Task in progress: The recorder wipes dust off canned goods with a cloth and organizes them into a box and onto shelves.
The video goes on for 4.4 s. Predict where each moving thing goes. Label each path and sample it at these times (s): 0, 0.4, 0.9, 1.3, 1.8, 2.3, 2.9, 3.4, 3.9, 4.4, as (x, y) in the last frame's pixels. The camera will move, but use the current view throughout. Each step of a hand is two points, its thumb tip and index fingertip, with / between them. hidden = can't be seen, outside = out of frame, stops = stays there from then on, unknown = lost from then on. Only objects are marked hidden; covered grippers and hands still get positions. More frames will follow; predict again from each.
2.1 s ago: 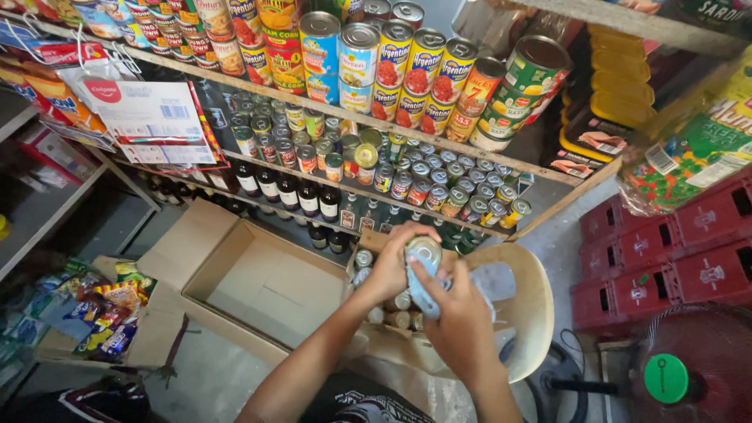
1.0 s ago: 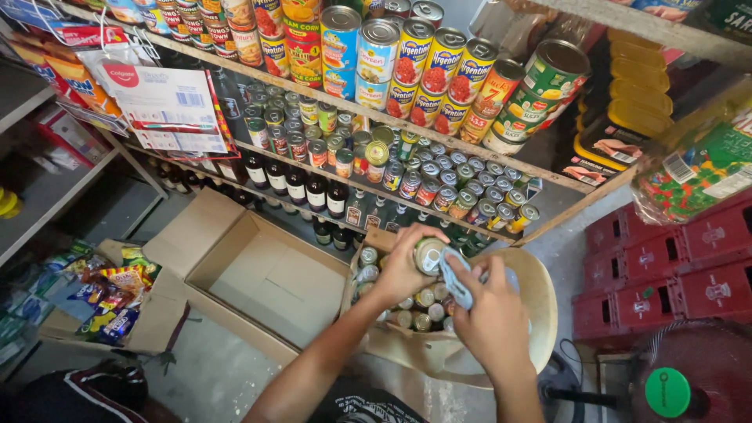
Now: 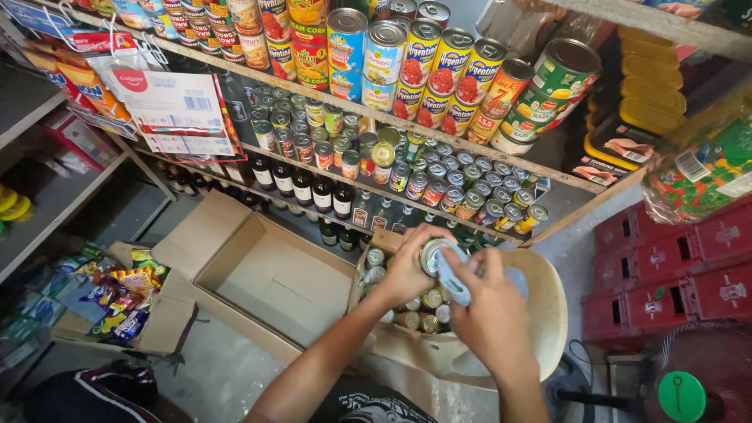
light blue cloth: (454, 277) (455, 286) (454, 287) (454, 299) (447, 299) (454, 299) (451, 286) stops
right hand: (461, 298)/(443, 253) (464, 313)/(444, 255) (463, 312)/(447, 259) (467, 325)/(444, 278) (459, 327)/(438, 272) (464, 332)/(446, 272) (459, 316)/(445, 260) (461, 310)/(446, 262) (454, 307)/(438, 255) (455, 310)/(439, 261)

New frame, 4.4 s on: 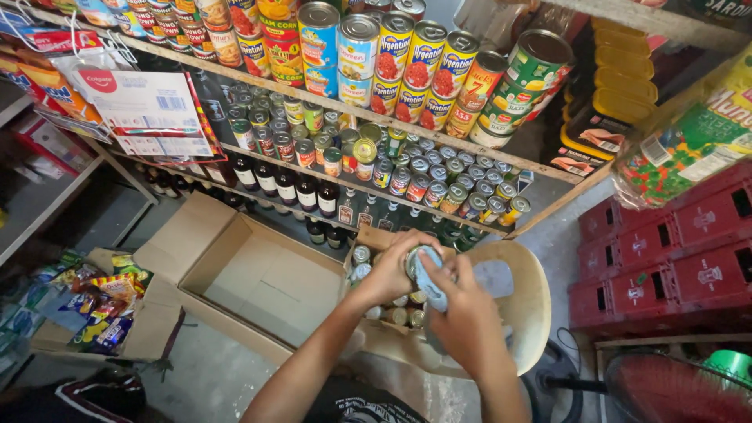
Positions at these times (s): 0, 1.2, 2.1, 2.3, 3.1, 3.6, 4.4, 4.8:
light blue cloth: (429, 282) (423, 283) (433, 292) (428, 283) (428, 277) (436, 262) (408, 304) (418, 295)
green Fresca tuna can: (419, 262) (416, 261) (404, 251) (409, 265) (408, 262) (410, 264) (398, 246) (401, 249)
left hand: (434, 278)/(436, 249) (430, 273)/(433, 248) (399, 226)/(426, 233) (410, 239)/(417, 232) (399, 227)/(420, 228) (410, 230)/(423, 226) (389, 221)/(416, 231) (386, 224)/(413, 228)
right hand: (438, 306)/(421, 257) (432, 308)/(417, 260) (437, 311)/(423, 271) (434, 291)/(420, 255) (428, 284)/(419, 252) (433, 271)/(430, 236) (418, 304)/(402, 267) (420, 278)/(419, 250)

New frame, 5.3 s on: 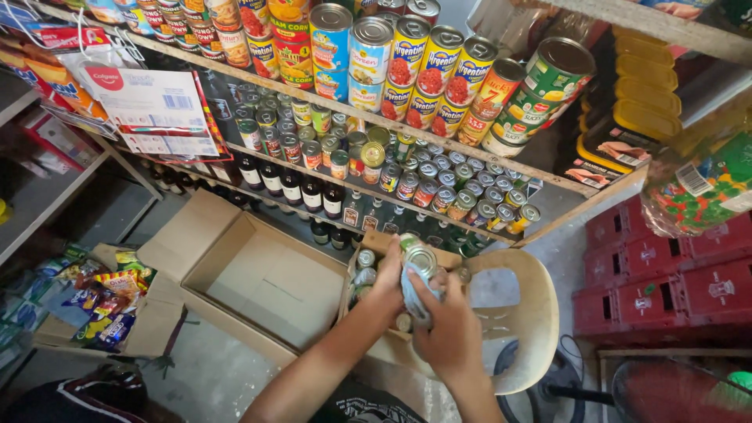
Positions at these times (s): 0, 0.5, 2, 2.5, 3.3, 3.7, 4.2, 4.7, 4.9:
light blue cloth: (417, 295) (429, 293) (430, 302) (434, 311) (425, 307) (430, 302) (427, 306) (432, 307) (436, 305)
green Fresca tuna can: (418, 257) (412, 259) (431, 268) (426, 271) (421, 264) (423, 266) (426, 269) (429, 269) (432, 271)
left hand: (395, 234)/(422, 247) (393, 237)/(418, 245) (437, 281)/(441, 253) (432, 289)/(437, 254) (430, 283)/(431, 243) (422, 283)/(433, 247) (431, 281)/(436, 249) (427, 280)/(439, 249) (439, 288)/(443, 253)
right hand: (424, 322)/(409, 273) (441, 324)/(421, 267) (433, 324)/(421, 277) (440, 330)/(423, 280) (436, 334)/(419, 283) (443, 329)/(430, 279) (435, 342)/(418, 285) (438, 336)/(426, 278) (445, 338)/(433, 280)

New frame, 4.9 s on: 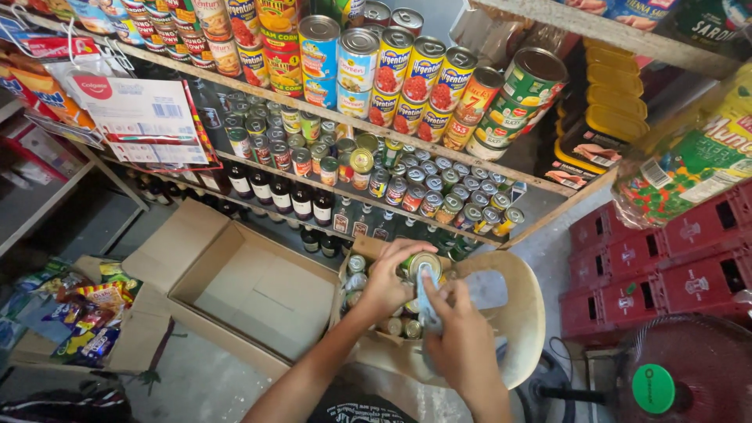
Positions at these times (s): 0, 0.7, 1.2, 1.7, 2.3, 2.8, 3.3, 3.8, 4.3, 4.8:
light blue cloth: (428, 302) (425, 312) (453, 309) (463, 264) (524, 100) (507, 63) (516, 87) (502, 114) (456, 245) (442, 339)
green Fresca tuna can: (423, 269) (429, 273) (430, 247) (467, 194) outside outside outside outside stops
left hand: (430, 285)/(433, 251) (426, 285)/(438, 258) (429, 245)/(425, 210) (458, 218)/(454, 156) outside outside outside (485, 70)/(484, 20) (429, 212)/(434, 196) (389, 285)/(391, 281)
right hand: (437, 333)/(424, 278) (435, 331)/(419, 280) (465, 293)/(459, 260) (451, 233)/(492, 200) (534, 43)/outside (502, 26)/outside (504, 43)/outside (514, 65)/(537, 34) (452, 213)/(450, 190) (431, 303)/(425, 291)

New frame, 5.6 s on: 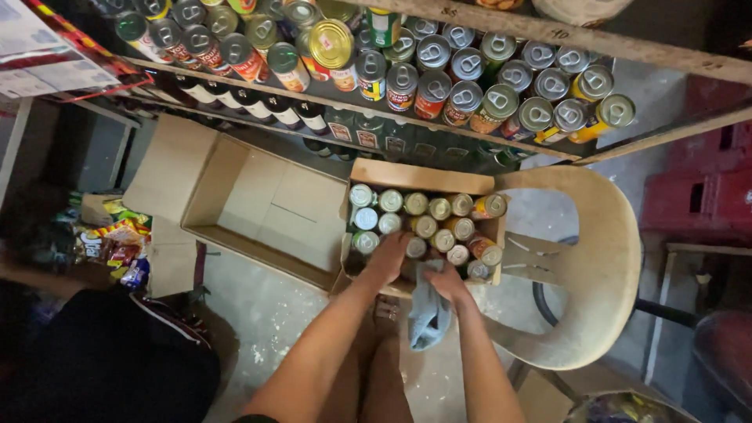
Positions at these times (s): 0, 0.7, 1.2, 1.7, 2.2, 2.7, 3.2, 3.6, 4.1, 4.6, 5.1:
light blue cloth: (428, 310) (428, 306) (465, 368) outside outside outside outside outside outside outside outside
green Fresca tuna can: (415, 247) (411, 243) (413, 282) (449, 317) (453, 373) (437, 406) (423, 408) outside outside (462, 396) (468, 416)
left hand: (399, 253)/(409, 235) (407, 258)/(405, 226) (385, 262)/(409, 224) (429, 283)/(469, 285) (437, 328)/(476, 306) (419, 379)/(457, 332) (389, 364)/(460, 350) (428, 393)/(461, 352) (433, 400)/(486, 363) (445, 351)/(484, 344) (444, 356)/(507, 383)
right hand: (424, 271)/(434, 256) (439, 270)/(437, 256) (465, 322)/(469, 281) outside outside outside outside outside outside outside outside

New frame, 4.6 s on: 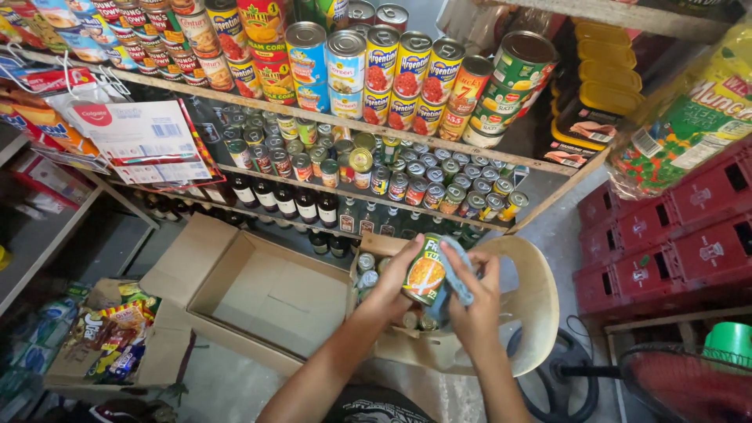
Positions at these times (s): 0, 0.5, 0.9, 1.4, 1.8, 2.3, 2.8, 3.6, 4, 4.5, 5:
light blue cloth: (454, 278) (456, 277) (447, 296) (433, 298) (419, 324) (419, 307) (430, 296) (422, 294) (423, 285) (405, 300) (421, 305)
green Fresca tuna can: (427, 269) (429, 273) (429, 271) (415, 272) (400, 269) (412, 277) (410, 279) (406, 269) stops
left hand: (417, 237)/(434, 242) (416, 237)/(444, 253) (414, 237)/(443, 247) (397, 238)/(427, 241) (387, 244)/(409, 251) (390, 256)/(422, 260) (390, 258)/(421, 258) (388, 248)/(407, 254) (394, 247)/(415, 253) (392, 247)/(410, 256) (389, 243)/(414, 248)
right hand: (457, 286)/(445, 247) (462, 295)/(442, 250) (459, 310)/(434, 265) (445, 318)/(419, 272) (433, 325)/(408, 286) (430, 334)/(408, 288) (439, 321)/(416, 275) (431, 320)/(409, 267) (431, 311)/(410, 262) (420, 329)/(393, 280) (437, 339)/(406, 281)

